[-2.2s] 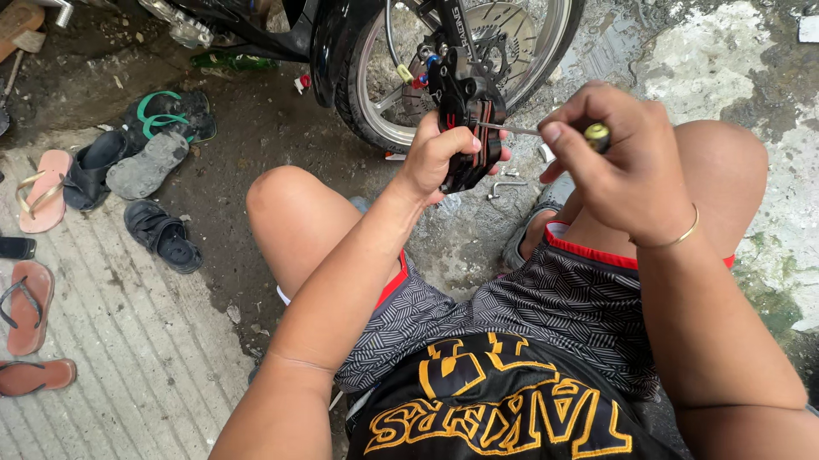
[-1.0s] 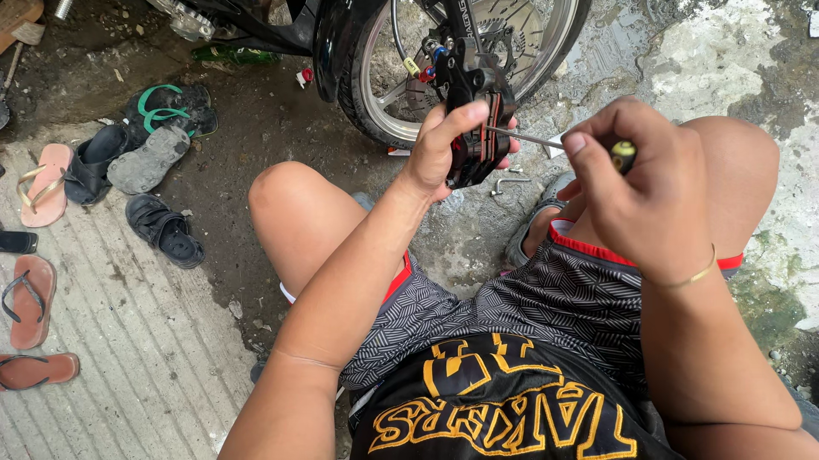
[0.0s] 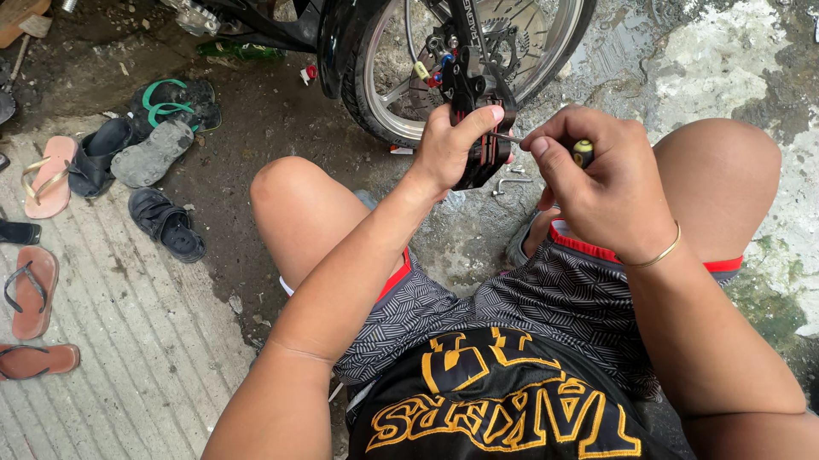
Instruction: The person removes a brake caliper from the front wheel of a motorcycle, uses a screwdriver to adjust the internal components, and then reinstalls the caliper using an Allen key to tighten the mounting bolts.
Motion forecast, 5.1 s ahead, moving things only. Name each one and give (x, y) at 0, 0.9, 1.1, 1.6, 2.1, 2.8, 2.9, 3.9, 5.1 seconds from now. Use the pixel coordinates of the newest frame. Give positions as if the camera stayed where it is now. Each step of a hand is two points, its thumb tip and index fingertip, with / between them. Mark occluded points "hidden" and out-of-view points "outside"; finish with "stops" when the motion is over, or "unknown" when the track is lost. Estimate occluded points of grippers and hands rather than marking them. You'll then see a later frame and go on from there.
black brake caliper: (480, 129) (472, 123) (471, 124) (477, 127) (456, 122) (453, 138) (454, 139) (462, 140) (467, 141)
screwdriver with yellow and black handle: (548, 146) (566, 140) (566, 139) (546, 149) (706, 159) (538, 182) (537, 183) (541, 159) (552, 151)
left hand: (492, 109)/(499, 118) (488, 116)/(494, 121) (487, 118)/(493, 122) (477, 95)/(498, 113) (390, 79)/(495, 105) (416, 117)/(480, 125) (425, 121)/(486, 114) (480, 156)/(486, 135) (485, 164)/(490, 152)
right hand: (537, 142)/(535, 150) (557, 138)/(544, 149) (558, 136)/(546, 147) (537, 155)/(531, 154) (699, 170)/(661, 158) (540, 188)/(526, 188) (539, 188)/(525, 188) (544, 161)/(525, 170) (546, 154)/(520, 161)

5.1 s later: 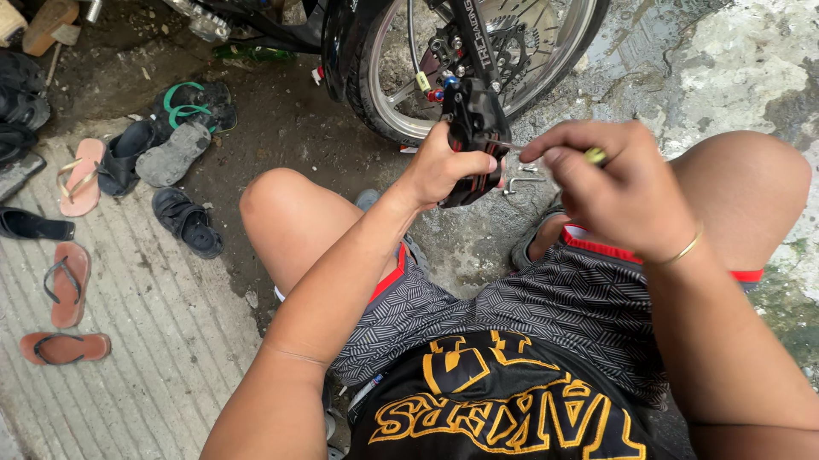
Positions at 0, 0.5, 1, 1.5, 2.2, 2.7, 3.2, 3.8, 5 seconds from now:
black brake caliper: (473, 141) (472, 143) (476, 138) (465, 140) (458, 129) (449, 128) (453, 130) (461, 129) (462, 131)
screwdriver with yellow and black handle: (557, 153) (562, 150) (553, 151) (555, 160) (622, 165) (582, 220) (540, 219) (554, 205) (547, 198)
left hand: (491, 164)/(498, 151) (485, 163)/(495, 143) (478, 124)/(500, 138) (483, 151)/(494, 136) (426, 104)/(486, 117) (393, 99)/(485, 107) (402, 106)/(494, 129) (444, 120)/(489, 108) (468, 132)/(491, 120)
right hand: (550, 157)/(523, 163) (563, 152)/(541, 159) (552, 158)/(533, 156) (557, 167)/(534, 170) (653, 177)/(629, 170) (604, 240)/(579, 231) (544, 225)/(524, 219) (557, 209)/(532, 208) (547, 202)/(528, 211)

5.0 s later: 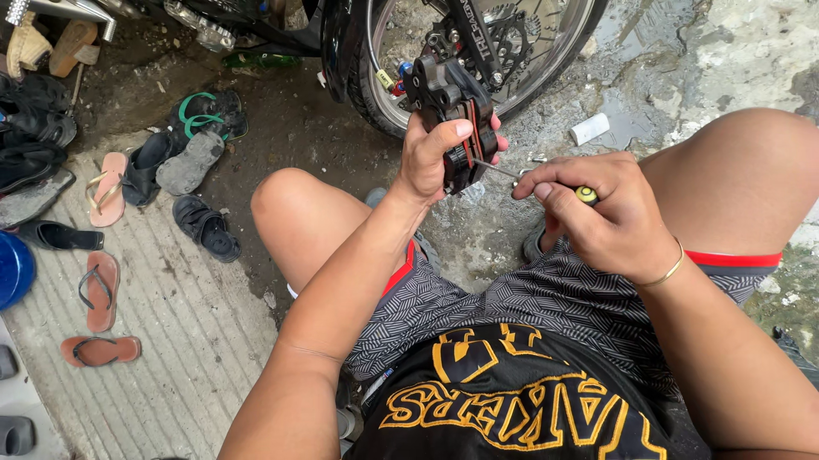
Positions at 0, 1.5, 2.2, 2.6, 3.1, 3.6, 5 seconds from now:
screwdriver with yellow and black handle: (540, 183) (501, 190) (516, 175) (513, 193) (535, 175) (547, 177) (532, 132)
left hand: (461, 123)/(485, 110) (409, 124)/(481, 115) (417, 120)/(479, 116) (422, 113)/(480, 115) (420, 122)/(479, 111) (420, 119)/(483, 122) (447, 101)/(484, 115)
right hand: (540, 187)/(522, 197) (505, 204)/(490, 193) (519, 187)/(497, 188) (514, 205)/(497, 199) (543, 188)/(518, 193) (564, 182)/(539, 184) (535, 138)/(518, 154)

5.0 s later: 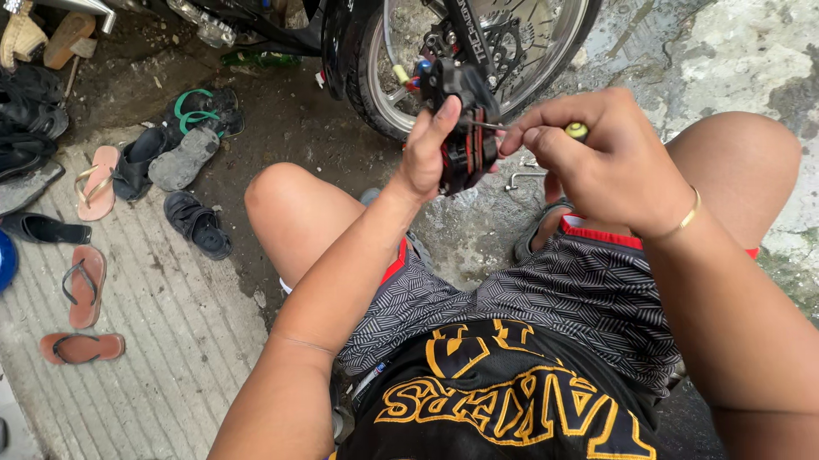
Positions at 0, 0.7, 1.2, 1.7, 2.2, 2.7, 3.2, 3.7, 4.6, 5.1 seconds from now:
black brake caliper: (463, 125) (462, 134) (461, 134) (455, 130) (446, 122) (393, 84) (389, 77) (382, 79) (393, 73) (392, 78)
screwdriver with yellow and black handle: (531, 129) (523, 143) (537, 144) (512, 160) (509, 177) (574, 83) (527, 144) (470, 149) (424, 130) (430, 131)
left hand: (450, 99)/(484, 115) (479, 117)/(485, 131) (473, 122)/(486, 131) (464, 123)/(474, 125) (459, 124)/(457, 117) (413, 99)/(407, 92) (412, 90)/(387, 69) (408, 97)/(376, 60) (417, 95)/(382, 56) (417, 99)/(381, 61)
right hand: (534, 134)/(517, 150) (526, 140)/(513, 146) (537, 152)/(524, 158) (513, 171)/(500, 173) (517, 192)/(507, 183) (582, 91)/(567, 96) (525, 151)/(513, 150) (477, 147)/(469, 145) (447, 136)/(440, 133) (445, 137)/(435, 132)

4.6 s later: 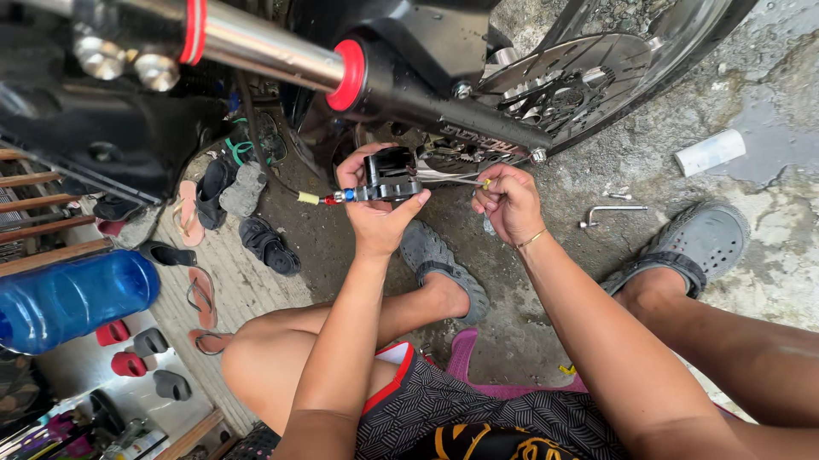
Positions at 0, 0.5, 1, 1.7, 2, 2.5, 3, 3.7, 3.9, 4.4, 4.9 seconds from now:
black brake caliper: (390, 176) (393, 178) (399, 180) (399, 182) (399, 180) (399, 169) (395, 176) (394, 169) (393, 168) (391, 159) (399, 164)
screwdriver with yellow and black handle: (463, 181) (472, 180) (472, 172) (487, 170) (485, 173) (485, 165) (484, 166) (478, 164) (478, 164) (466, 163) (468, 159)
left hand: (428, 195)/(372, 157) (430, 195)/(376, 155) (435, 193)/(382, 158) (433, 186)/(380, 159) (439, 182)/(406, 154) (431, 174)/(379, 140) (412, 170)/(394, 134) (405, 162)/(385, 131) (403, 159)/(388, 139) (395, 160)/(388, 146) (423, 173)/(390, 128)
right hand: (494, 185)/(485, 183) (493, 186)/(479, 181) (491, 176)/(492, 167) (491, 170)/(493, 161) (491, 172)/(493, 162) (497, 165)/(499, 163) (494, 164)/(494, 154) (486, 160)/(489, 150) (488, 160)/(490, 151) (494, 157)/(493, 155) (494, 160)/(486, 168)

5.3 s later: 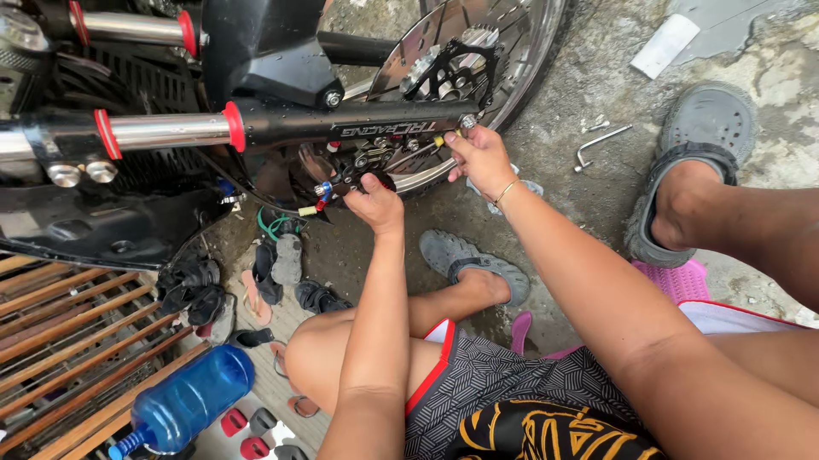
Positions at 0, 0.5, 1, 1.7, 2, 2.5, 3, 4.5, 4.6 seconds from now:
black brake caliper: (361, 175) (368, 177) (375, 178) (380, 183) (378, 188) (375, 181) (358, 179) (376, 184) (386, 195)
screwdriver with yellow and black handle: (429, 147) (523, 157) (499, 174) (506, 164) (505, 160) (508, 178) (516, 190) (446, 161) (446, 161)
left hand: (370, 173)/(355, 165) (369, 165)/(350, 162) (362, 182)/(355, 163) (366, 185)/(382, 184) (371, 186)/(382, 176) (405, 162)/(375, 158) (384, 168)/(364, 164) (403, 175)/(353, 162) (412, 178)/(387, 166)
right hand: (445, 135)/(447, 143) (541, 144)/(533, 155) (519, 159)/(520, 170) (522, 151)/(523, 161) (518, 149)/(519, 160) (501, 179)/(518, 184) (514, 189)/(536, 171) (394, 105)/(410, 98) (398, 105)/(410, 100)

